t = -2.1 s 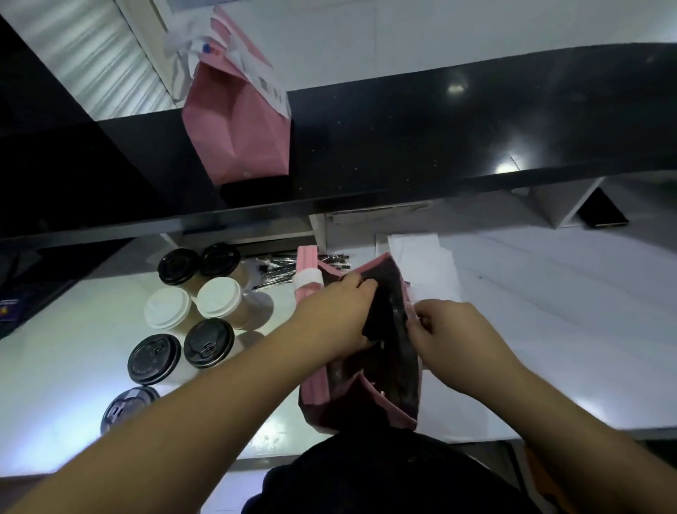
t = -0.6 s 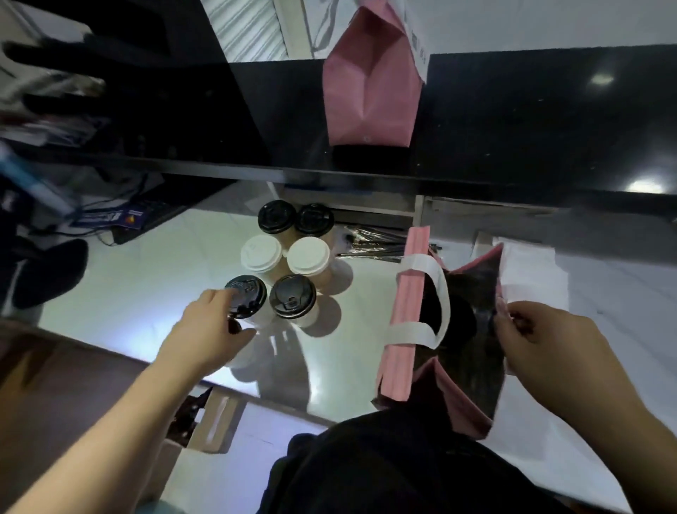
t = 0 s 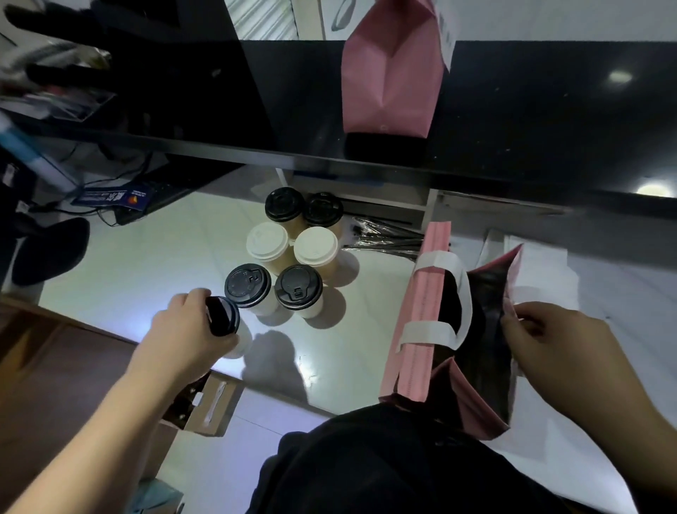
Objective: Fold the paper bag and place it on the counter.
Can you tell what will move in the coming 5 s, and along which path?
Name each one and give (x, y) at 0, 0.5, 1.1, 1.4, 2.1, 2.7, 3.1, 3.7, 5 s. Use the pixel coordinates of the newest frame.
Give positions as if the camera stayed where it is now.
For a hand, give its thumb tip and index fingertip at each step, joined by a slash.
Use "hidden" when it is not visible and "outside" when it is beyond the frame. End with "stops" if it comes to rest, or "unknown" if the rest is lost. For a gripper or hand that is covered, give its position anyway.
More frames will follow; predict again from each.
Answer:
pink paper bag with white handles: (453, 337) (470, 370) (476, 342) (471, 334) (467, 331) (499, 329) (507, 322) (503, 322) (508, 333)
paper cup with black lid: (222, 321) (531, 279) (483, 363) (473, 381) (467, 373) (480, 335) stops
wrapped black straw: hidden hidden hidden hidden hidden hidden (394, 237) (410, 238) hidden
left hand: (235, 339)/(209, 299) (515, 330)/(531, 214) (447, 351)/(506, 346) (442, 354)/(506, 356) (457, 367)/(499, 363) (375, 250)/(381, 251) (379, 248)/(391, 245) (400, 242)/(407, 242) (540, 328)/(536, 332)
right hand: (508, 313)/(511, 345) (522, 317)/(518, 338) (548, 324)/(544, 349) (552, 336)/(562, 365) (555, 324)/(565, 359) (574, 321)/(575, 355) (582, 318)/(577, 357) (575, 322)/(571, 354) (588, 328)/(592, 358)

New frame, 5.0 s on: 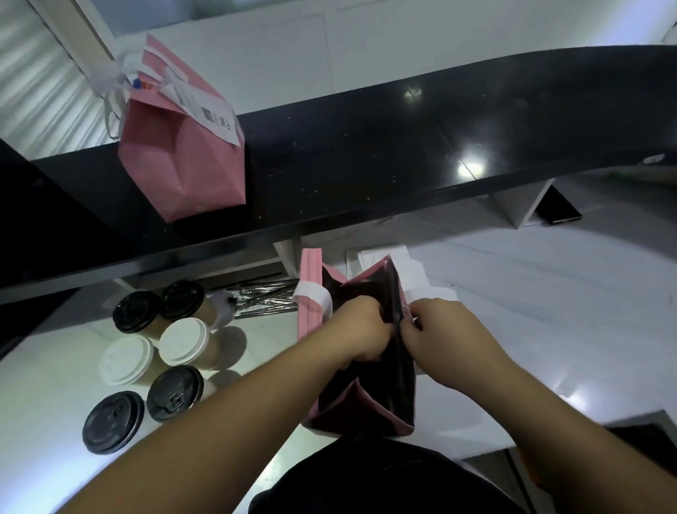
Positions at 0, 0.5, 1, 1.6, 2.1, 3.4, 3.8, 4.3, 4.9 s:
pink paper bag with white handles: (360, 350) (352, 347) (346, 350) (331, 343) (337, 348) (333, 326) (330, 323) (327, 320) (331, 331)
white paper napkins: (394, 261) (394, 261) (394, 261) (394, 261) (394, 261) (383, 267) (382, 262) (383, 262) (436, 234)
left hand: (388, 329)/(388, 334) (306, 301)/(311, 290) (330, 364)/(294, 327) (267, 297)/(270, 296) (281, 292)/(290, 287) (285, 298)/(303, 295) (278, 290)/(295, 287) (284, 289)/(298, 284) (280, 284)/(298, 279)
right hand: (410, 317)/(421, 339) (388, 305)/(400, 295) (362, 279)/(353, 265) (405, 287)/(398, 297) (423, 301)/(412, 313) (397, 247)/(400, 251) (366, 279)/(381, 270) (383, 262)/(385, 272) (455, 210)/(450, 219)

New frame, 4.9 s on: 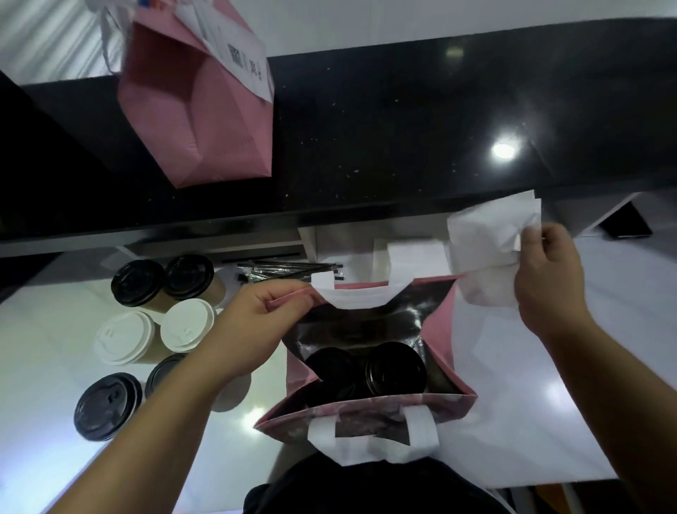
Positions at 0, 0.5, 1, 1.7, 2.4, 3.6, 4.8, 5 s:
pink paper bag with white handles: (367, 360) (366, 372) (359, 369) (363, 371) (370, 384) (369, 386) (371, 396) (372, 397)
white paper napkins: (495, 244) (438, 261) (351, 336) (341, 382) (374, 377) hidden hidden hidden
left hand: (309, 291)/(333, 291) (306, 285)/(325, 290) (307, 275)/(324, 276) (305, 279)/(324, 282) (276, 405)/(282, 370) (299, 369)/(289, 345) (354, 351)/(367, 336) (362, 346)/(372, 335)
right hand: (532, 223)/(520, 231) (473, 221)/(473, 228) (346, 323)/(332, 306) (343, 357)/(326, 360) (447, 410)/(431, 354) (435, 373)/(440, 343) (369, 352)/(367, 341) (374, 353)/(372, 347)

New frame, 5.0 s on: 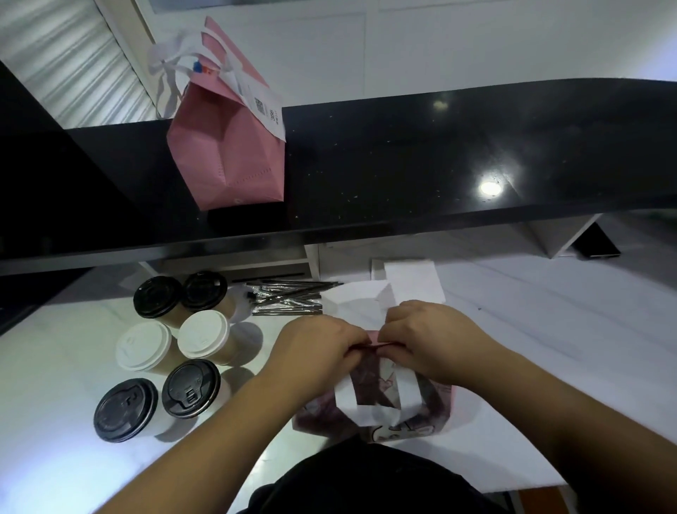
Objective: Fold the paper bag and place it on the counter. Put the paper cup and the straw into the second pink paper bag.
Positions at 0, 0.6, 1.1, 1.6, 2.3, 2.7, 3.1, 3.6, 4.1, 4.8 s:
pink paper bag with white handles: (373, 387) (373, 383) (367, 384) (431, 349) (368, 118) (327, 126) (323, 124) stops
left hand: (364, 341)/(372, 334) (301, 352)/(313, 342) (298, 352)/(310, 340) (313, 308)/(318, 289) (354, 175)/(346, 119) (314, 180)/(296, 137) (306, 187)/(296, 151) (329, 263)/(319, 223) (535, 455)/(530, 386) unknown
right hand: (374, 344)/(372, 342) (441, 345)/(436, 343) (409, 371)/(392, 341) (473, 277)/(500, 302) (380, 12)/(392, 25) (326, 36)/(330, 45) (305, 16)/(334, 42) (370, 231)/(398, 221) (600, 509)/(621, 501) unknown

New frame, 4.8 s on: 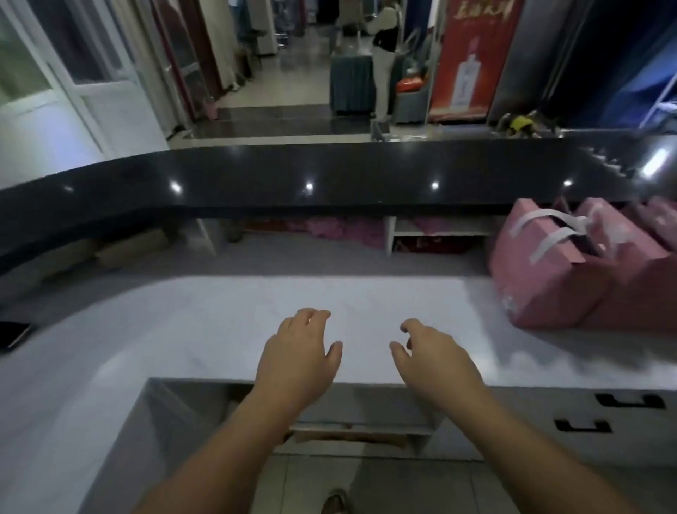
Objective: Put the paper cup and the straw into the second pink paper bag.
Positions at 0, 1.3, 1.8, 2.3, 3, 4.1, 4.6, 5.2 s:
pink paper bag with white handles: (550, 270) (587, 229) (586, 228) (495, 246) (95, 499) outside hidden hidden
left hand: (338, 336)/(327, 305) (580, 238)/(538, 217) (526, 224)/(530, 237) (417, 248)/(431, 267) (29, 509)/outside outside unknown
right hand: (392, 338)/(400, 323) (595, 238)/(591, 229) (570, 245)/(572, 237) (481, 238)/(482, 246) (167, 384)/(180, 393) outside outside outside

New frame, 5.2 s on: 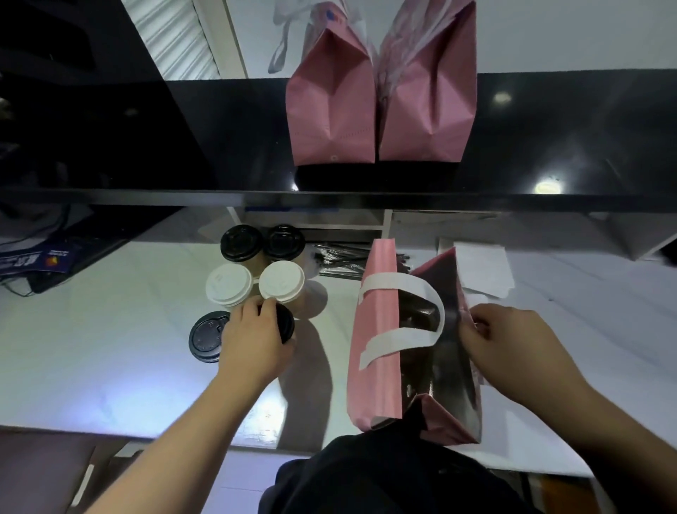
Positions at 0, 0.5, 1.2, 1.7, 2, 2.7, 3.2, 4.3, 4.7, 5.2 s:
pink paper bag with white handles: (415, 344) (416, 342) (440, 346) (432, 346) (435, 346) (433, 338) (428, 339) (442, 375) (445, 346) (445, 344)
paper cup with black lid: (273, 323) (301, 283) (448, 304) (431, 314) (428, 318) (435, 310) stops
paper cup with black lid: (210, 337) (210, 337) (210, 337) (210, 337) (210, 337) (210, 337) (222, 330) (470, 286) (448, 360) (430, 377)
left hand: (291, 342)/(270, 307) (318, 312)/(295, 246) (439, 329)/(453, 274) (426, 331)/(432, 291) (420, 335)/(427, 292) (362, 268)/(367, 248) (245, 346)/(209, 314) (491, 328)/(501, 237) (447, 379)/(476, 331) (421, 362)/(468, 342)
right hand: (461, 314)/(481, 350) (458, 315)/(478, 346) (488, 308)/(502, 340) (495, 309)/(509, 339) (493, 307)/(505, 339) (485, 304)/(508, 343) (470, 305)/(479, 345) (489, 311)/(506, 346) (501, 314)/(519, 346) (505, 314)/(523, 347)

